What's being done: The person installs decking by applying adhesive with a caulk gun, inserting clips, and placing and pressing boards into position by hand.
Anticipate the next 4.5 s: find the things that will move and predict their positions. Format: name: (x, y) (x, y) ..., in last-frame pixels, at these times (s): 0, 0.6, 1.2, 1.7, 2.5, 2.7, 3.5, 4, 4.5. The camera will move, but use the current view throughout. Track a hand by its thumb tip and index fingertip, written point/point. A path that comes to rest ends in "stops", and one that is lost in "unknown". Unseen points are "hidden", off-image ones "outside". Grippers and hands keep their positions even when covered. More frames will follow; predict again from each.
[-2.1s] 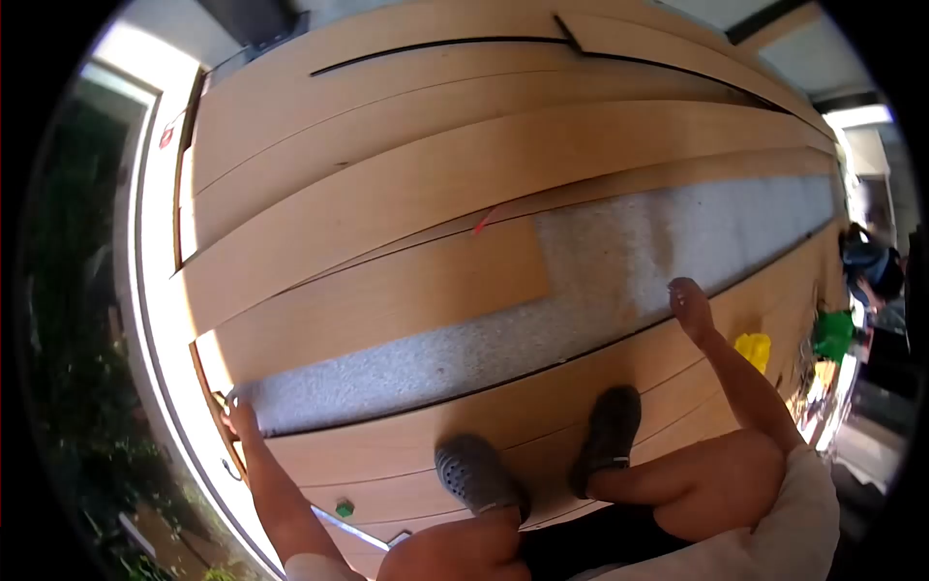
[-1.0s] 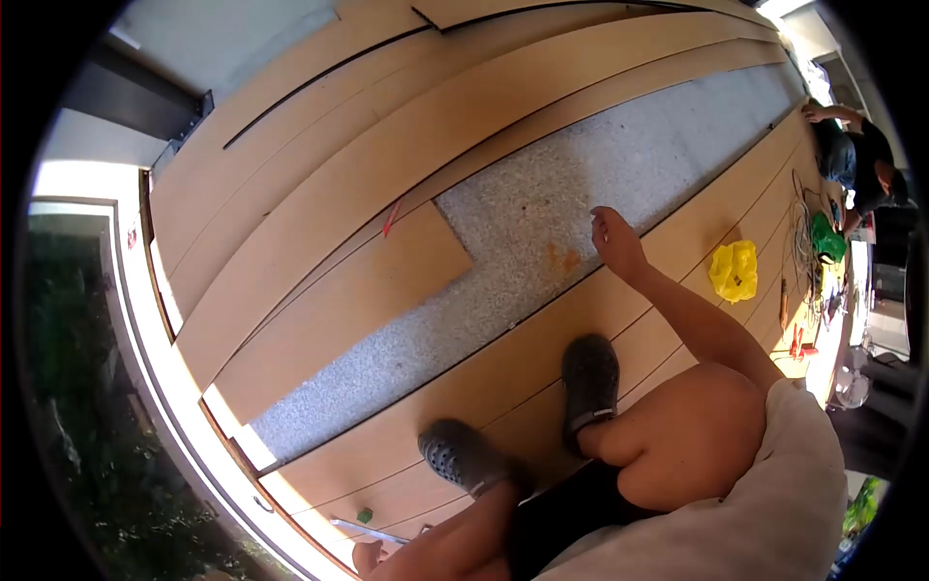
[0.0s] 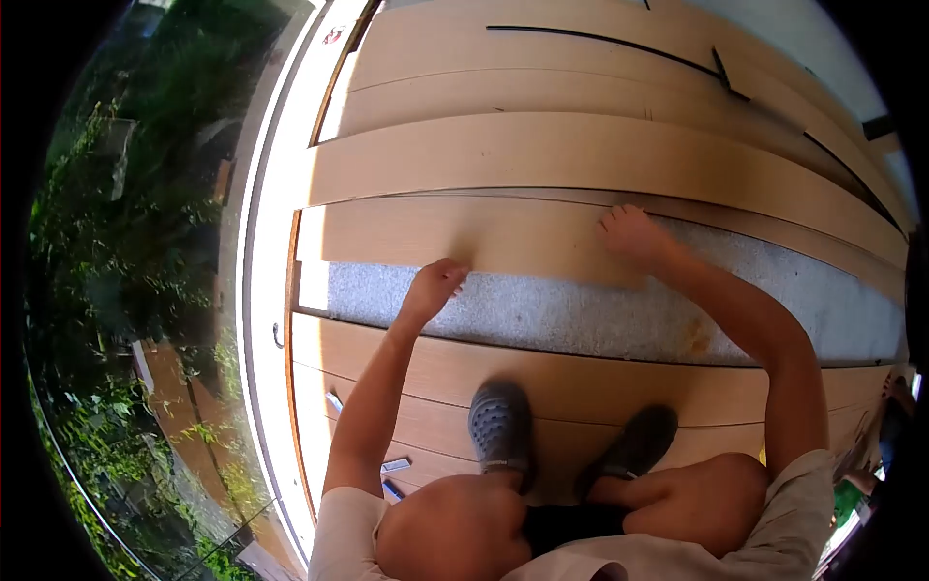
long deck board, tan face and black ribbed back: (610, 153) (709, 163) hidden hidden (721, 337) (656, 345) (611, 349) (585, 350) (605, 354)
short deck board, tan face and black ribbed back: (472, 237) (472, 237) (472, 237) (472, 237) (472, 237) (472, 237) (472, 237) (485, 236) (494, 248)
red pencil: (664, 302) (708, 414) (696, 456) (696, 456) (696, 456) hidden hidden hidden hidden
left hand: (465, 268)/(463, 275) (422, 173)/(439, 171) unknown
right hand: (613, 240)/(612, 233) (696, 424)/(701, 416) unknown

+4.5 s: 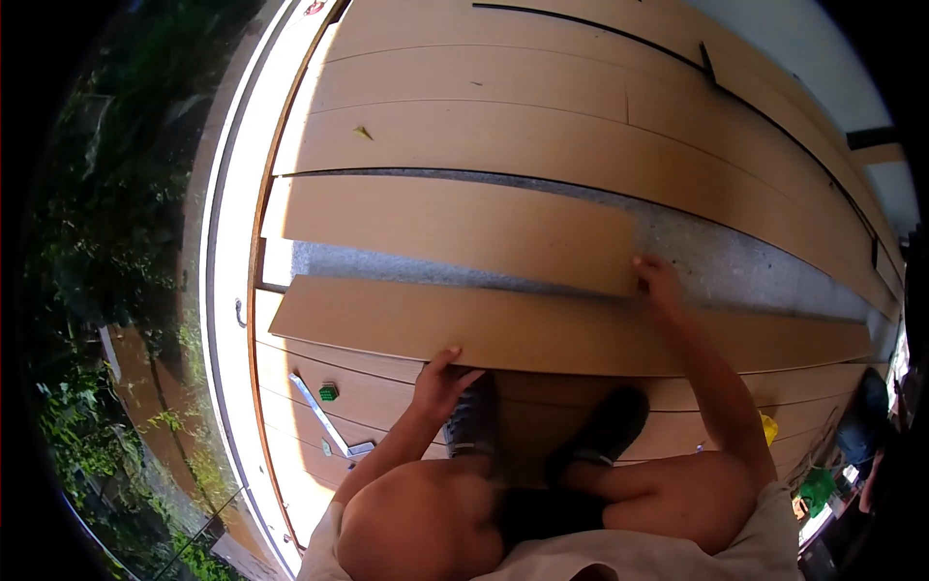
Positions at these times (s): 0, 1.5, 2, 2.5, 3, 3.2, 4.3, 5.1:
long deck board, tan face and black ribbed back: (573, 337) (581, 322) (605, 318) (603, 297) (668, 306) (707, 310) (718, 291) (801, 297)
short deck board, tan face and black ribbed back: (464, 225) (502, 208) (567, 88) (562, 68) (577, 63) stops
left hand: (455, 350)/(464, 337) (454, 336)/(462, 323) (457, 328)/(466, 318) (455, 305)/(463, 299) (454, 314)/(463, 308) (459, 315)/(466, 311) (483, 252)/(473, 232) (480, 187)/(474, 175)
right hand: (635, 258)/(636, 267) (568, 234)/(578, 215) (618, 109)/(624, 90) (623, 65)/(629, 47) (621, 51)/(618, 37) (611, 98)/(607, 89) (721, 290)/(726, 277) (743, 307)/(734, 305)

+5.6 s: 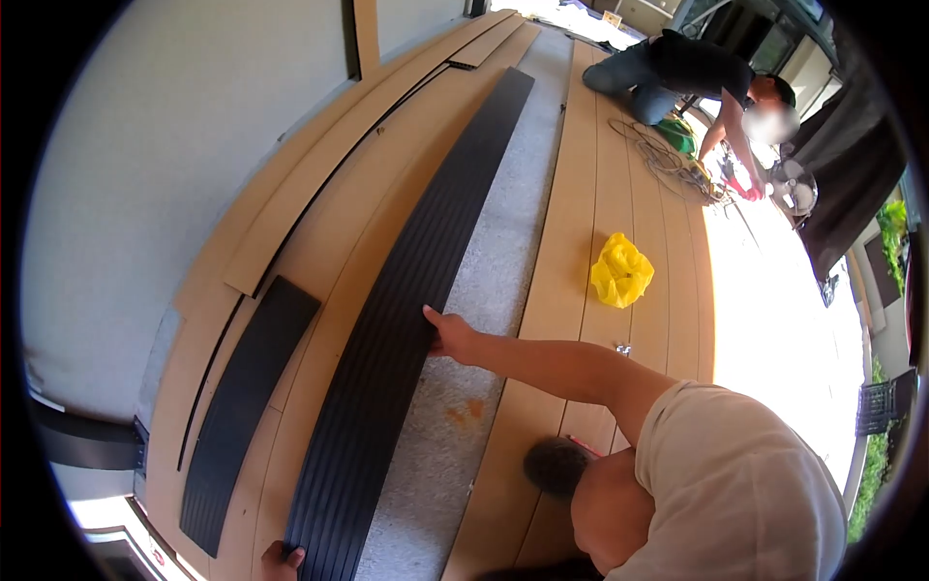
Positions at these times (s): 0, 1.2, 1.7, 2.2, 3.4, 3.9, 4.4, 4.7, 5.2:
long deck board, tan face and black ribbed back: (399, 312) (326, 487) outside stops
red caulk gun: hidden hidden hidden (697, 41) (697, 41) (697, 41) (697, 41) (657, 148) (680, 262)
left hand: (296, 551)/(291, 548) (339, 548)/(307, 538) outside outside unknown
right hand: (424, 305)/(419, 322) (405, 321)/(415, 332) (445, 384)/(451, 389) (521, 494)/(514, 492) (510, 547)/(499, 542) (522, 482)/(512, 476) (673, 166)/(666, 168) (639, 130)/(632, 136) (615, 216)/(597, 192)

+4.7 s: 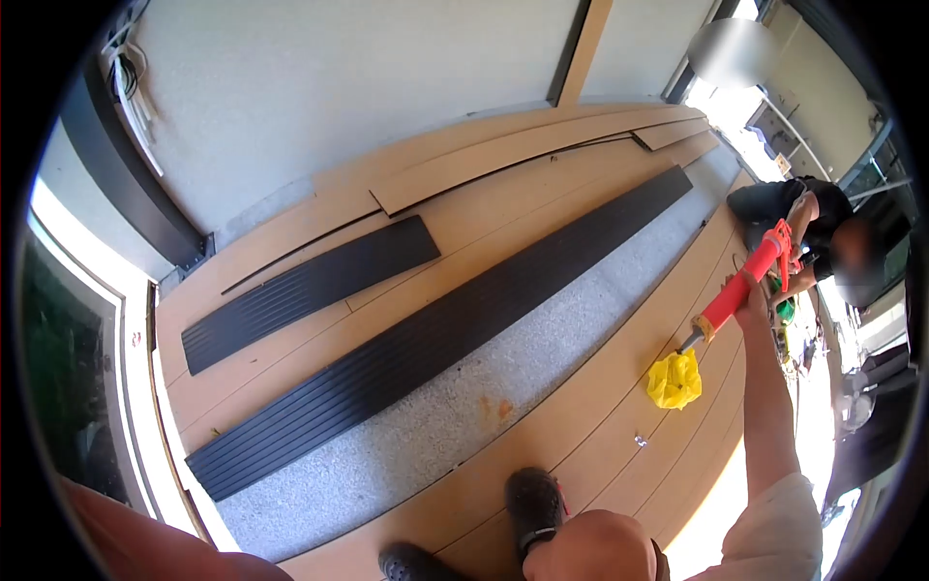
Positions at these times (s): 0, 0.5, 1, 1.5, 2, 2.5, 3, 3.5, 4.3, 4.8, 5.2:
red caulk gun: (748, 279) (713, 304) (288, 537) (269, 527) (214, 547) (203, 518) (206, 516) (223, 534) (247, 524) (310, 486) (322, 440)
left hand: outside/(73, 448) (422, 407)/(421, 373) (379, 479)/(409, 444) (257, 495)/(279, 477) (218, 496)/(237, 479) (198, 473)/(214, 462) (201, 471)/(218, 459) (237, 472)/(257, 461) (288, 448)/(312, 442) (353, 432)/(378, 430) (392, 376)/(413, 381)
right hand: (746, 267)/(740, 269) (695, 309)/(692, 288) (413, 455)/(410, 417) (496, 462)/(490, 442) (389, 481)/(375, 460) (305, 499)/(296, 497) (310, 492)/(312, 489) (385, 497)/(379, 492) (479, 482)/(481, 483) (540, 463)/(544, 458) (555, 465)/(554, 462)

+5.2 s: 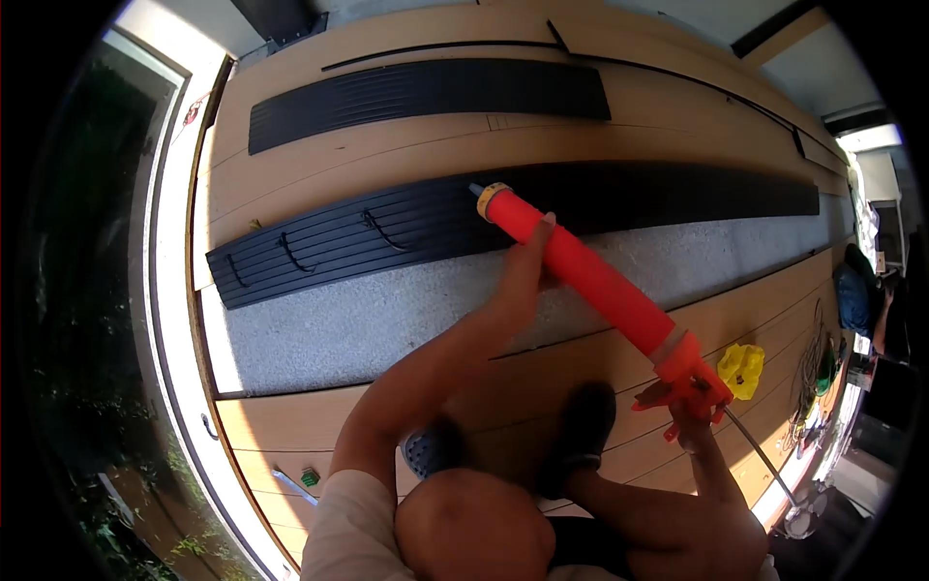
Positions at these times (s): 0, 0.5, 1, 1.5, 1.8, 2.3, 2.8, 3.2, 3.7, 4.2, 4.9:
red caulk gun: (602, 288) (655, 342) (688, 329) (727, 321) (725, 320) (761, 303) (752, 323) (775, 284) (781, 307) (754, 312) (671, 313)
left hand: (548, 219)/(557, 236) (617, 270)/(619, 287) (668, 250)/(659, 273) (718, 249)/(706, 268) (717, 262)/(707, 282) (752, 244)/(740, 262) (749, 277)/(742, 291) (770, 254)/(763, 258) (770, 271)/(767, 278) (743, 288)/(737, 286) (653, 275)/(644, 273)
right hand: (672, 403)/(666, 398) (692, 445)/(679, 446) (698, 419)/(691, 423) (729, 412)/(717, 408) (727, 410)/(717, 416) (765, 380)/(752, 379) (747, 404)/(737, 403) (772, 349)/(763, 351) (790, 388)/(773, 370) (796, 435)/(773, 397) (702, 419)/(701, 414)

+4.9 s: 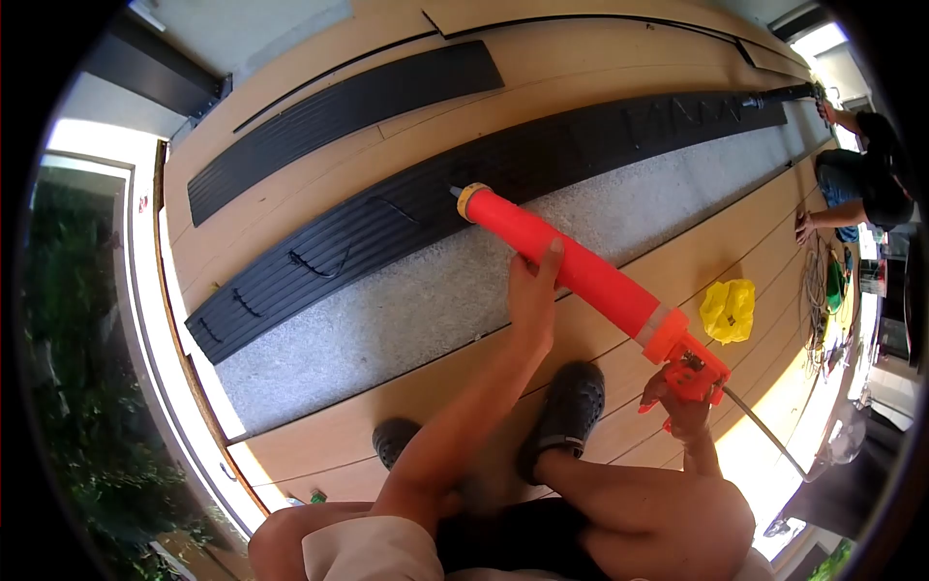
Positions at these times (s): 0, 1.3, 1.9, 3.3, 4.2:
red caulk gun: (588, 276) (444, 293) (395, 316) (284, 354) (417, 303)
left hand: (550, 240)/(550, 239) (396, 284)/(403, 277) (342, 313)/(354, 305) (253, 350)/(263, 332) (388, 291)/(384, 280)
right hand: (657, 388)/(658, 382) (583, 372)/(578, 349) (518, 372)/(516, 347) (390, 416)/(369, 382) (562, 511)/(539, 496)

